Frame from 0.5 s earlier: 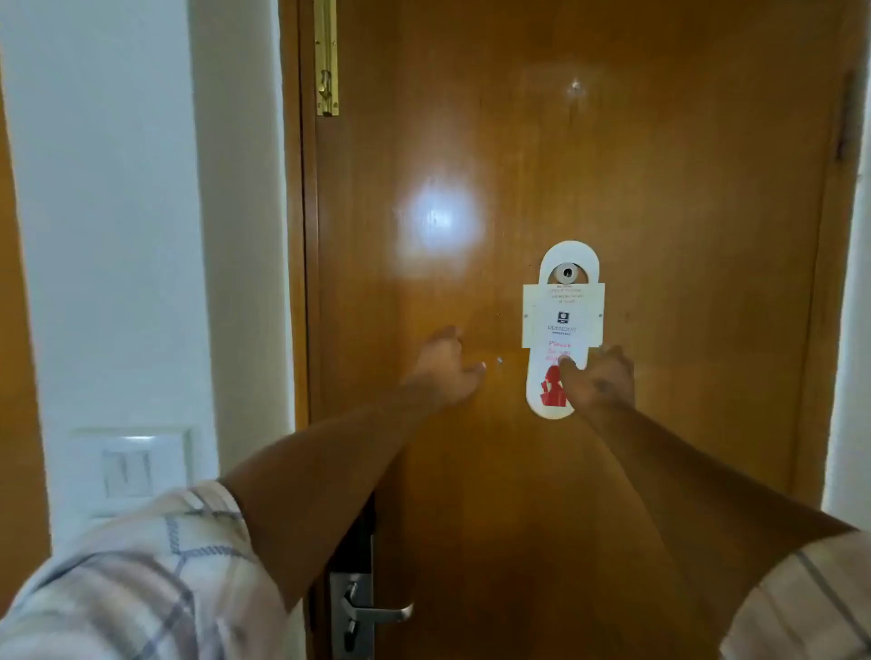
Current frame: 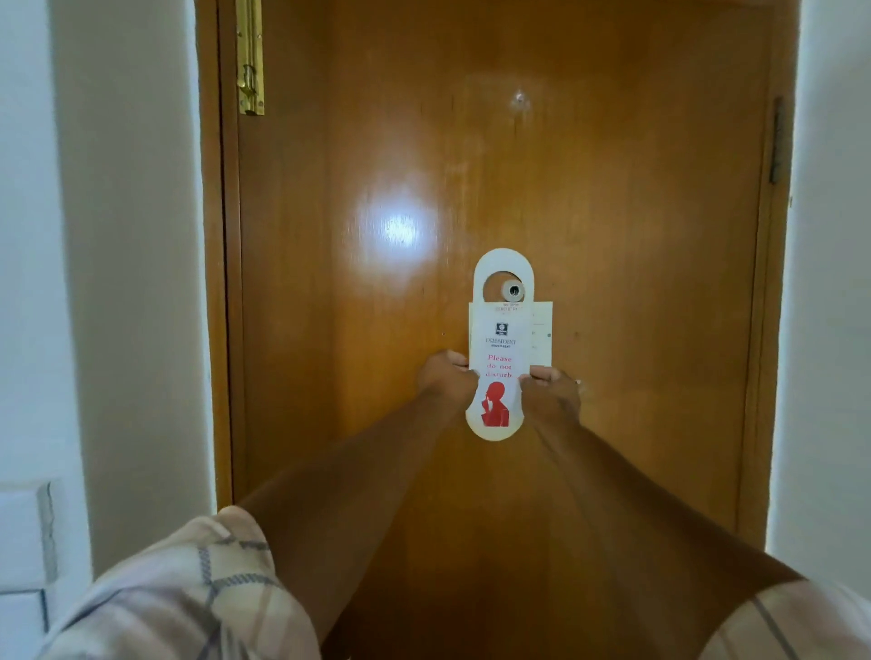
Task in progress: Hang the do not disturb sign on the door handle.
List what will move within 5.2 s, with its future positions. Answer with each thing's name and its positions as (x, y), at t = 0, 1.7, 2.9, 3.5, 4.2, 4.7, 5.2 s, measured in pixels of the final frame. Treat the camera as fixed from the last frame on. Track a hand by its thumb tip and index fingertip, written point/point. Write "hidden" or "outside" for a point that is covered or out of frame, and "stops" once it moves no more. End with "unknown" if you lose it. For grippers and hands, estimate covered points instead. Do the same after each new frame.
white do not disturb sign: (499, 348) outside hidden hidden hidden hidden hidden
brown wooden door with lever handle: (497, 463) (395, 594) outside outside outside stops
left hand: (483, 372)/(471, 365) outside unknown
right hand: (519, 375)/(525, 372) outside unknown

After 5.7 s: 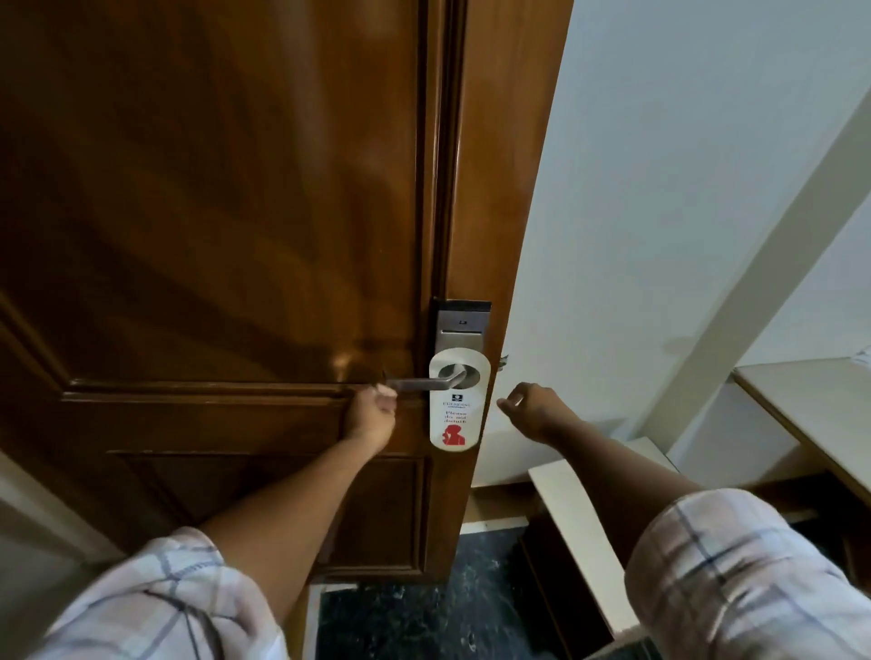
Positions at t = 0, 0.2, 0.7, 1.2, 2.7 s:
brown wooden door with lever handle: (259, 272) (259, 272) (288, 252) (255, 285) outside
left hand: (384, 414)/(394, 401) (358, 330)/(373, 307) (517, 262)/(509, 191) (563, 329)/(496, 226) unknown
right hand: (498, 397)/(508, 401) (525, 324)/(522, 318) (521, 311)/(501, 298) (485, 392)/(480, 419) unknown

